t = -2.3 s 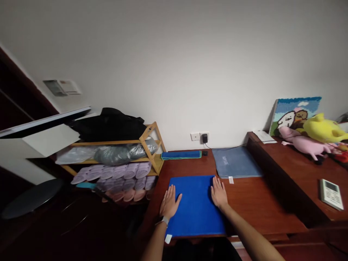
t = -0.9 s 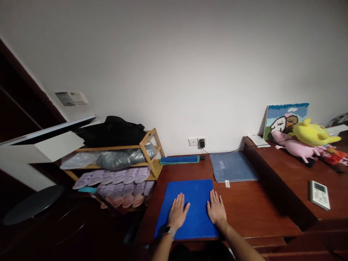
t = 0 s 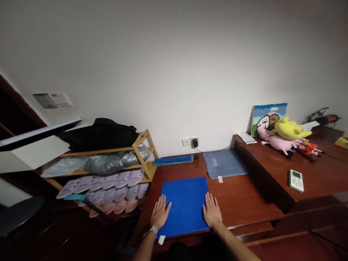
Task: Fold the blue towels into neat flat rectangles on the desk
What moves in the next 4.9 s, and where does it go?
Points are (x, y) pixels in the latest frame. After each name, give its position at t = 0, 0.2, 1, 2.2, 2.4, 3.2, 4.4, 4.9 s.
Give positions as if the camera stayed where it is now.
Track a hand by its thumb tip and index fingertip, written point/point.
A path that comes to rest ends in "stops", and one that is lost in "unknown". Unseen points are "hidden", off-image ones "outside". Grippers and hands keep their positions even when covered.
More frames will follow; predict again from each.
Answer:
left hand: (170, 203)/(164, 194) (181, 202)/(177, 191) (168, 217)/(165, 204) (198, 221)/(197, 206) (172, 221)/(169, 208) (167, 221)/(163, 209) (172, 218)/(167, 206) (172, 218)/(167, 206)

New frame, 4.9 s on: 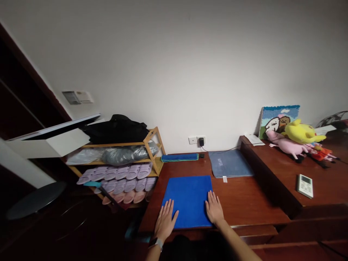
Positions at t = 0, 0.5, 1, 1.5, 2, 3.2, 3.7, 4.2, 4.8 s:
left hand: (177, 212)/(173, 200) (177, 212)/(173, 200) (207, 206)/(206, 194) (177, 203)/(173, 194) (176, 203)/(171, 194) (203, 195)/(201, 186) (178, 194)/(173, 185) stops
right hand: (207, 201)/(209, 192) (207, 202)/(210, 193) (207, 204)/(208, 194) (207, 203)/(209, 193) (207, 195)/(209, 187) (207, 194)/(208, 186) (207, 193)/(209, 185) (205, 186)/(208, 179) (205, 186)/(208, 179)

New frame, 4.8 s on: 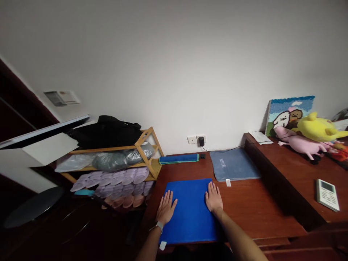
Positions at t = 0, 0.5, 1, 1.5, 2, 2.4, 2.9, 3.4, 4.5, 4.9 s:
left hand: (177, 200)/(173, 190) (205, 195)/(204, 185) (178, 195)/(173, 186) (178, 195)/(173, 186) (183, 193)/(180, 184) (205, 189)/(203, 180) (176, 187)/(172, 180) (176, 187)/(171, 180) (177, 197)/(172, 188) (177, 197)/(172, 188)

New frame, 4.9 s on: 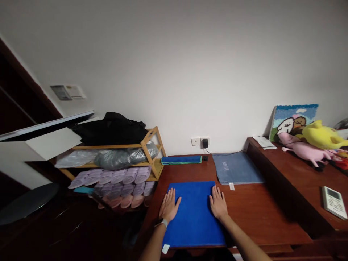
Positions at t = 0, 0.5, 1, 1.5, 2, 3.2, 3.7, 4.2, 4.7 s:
left hand: (180, 198)/(175, 188) (185, 196)/(180, 185) (199, 206)/(196, 194) (176, 206)/(171, 195) (175, 204)/(170, 194) (172, 217)/(167, 204) stops
right hand: (210, 195)/(213, 186) (210, 199)/(213, 190) (211, 200)/(214, 190) (212, 200)/(214, 191) (214, 213)/(216, 201) (214, 214)/(216, 202) (212, 228)/(214, 213) (225, 196)/(221, 191) (225, 181)/(222, 179)

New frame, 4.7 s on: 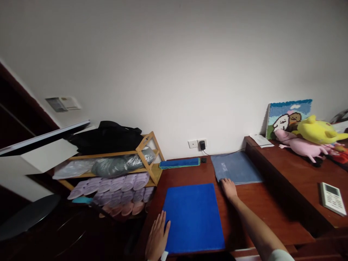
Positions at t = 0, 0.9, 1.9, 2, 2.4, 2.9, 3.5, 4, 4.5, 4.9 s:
bright blue square towel: (192, 215) (192, 215) (192, 215) (192, 215) (184, 222) (191, 233) (236, 210) (239, 165) (241, 190) (240, 192)
gray-blue towel: (235, 167) (235, 168) (249, 202) stops
left hand: (168, 223)/(165, 210) (168, 222)/(165, 210) (155, 236)/(155, 221) (155, 246)/(157, 231) outside/(156, 254) (148, 228)/(152, 221) (197, 183)/(197, 183) (219, 180)/(220, 178) (225, 216)/(228, 216) (222, 220)/(225, 219)
right hand: (224, 183)/(221, 181) (225, 189)/(225, 181) (228, 241)/(223, 225) (223, 253)/(215, 237) (220, 252)/(212, 250) (239, 222)/(229, 214) (272, 175)/(263, 171) (280, 171)/(274, 167) unknown

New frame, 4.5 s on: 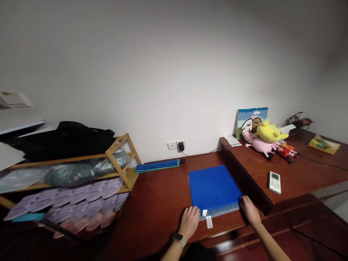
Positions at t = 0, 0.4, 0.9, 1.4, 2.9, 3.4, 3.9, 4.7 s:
bright blue square towel: (214, 187) (213, 189) (213, 180) hidden (209, 170) stops
gray-blue towel: (221, 211) (221, 211) (208, 196) hidden (216, 181) stops
blue towel with green trim: (158, 165) (158, 165) (158, 165) (158, 165) (168, 197) (165, 207) (156, 223) (173, 227)
left hand: (198, 213)/(201, 213) (194, 217)/(197, 216) (139, 214)/(139, 208) (136, 215)/(138, 209) (136, 219)/(139, 218) (171, 236)/(173, 239) (159, 227)/(154, 225) (44, 207)/(37, 204)

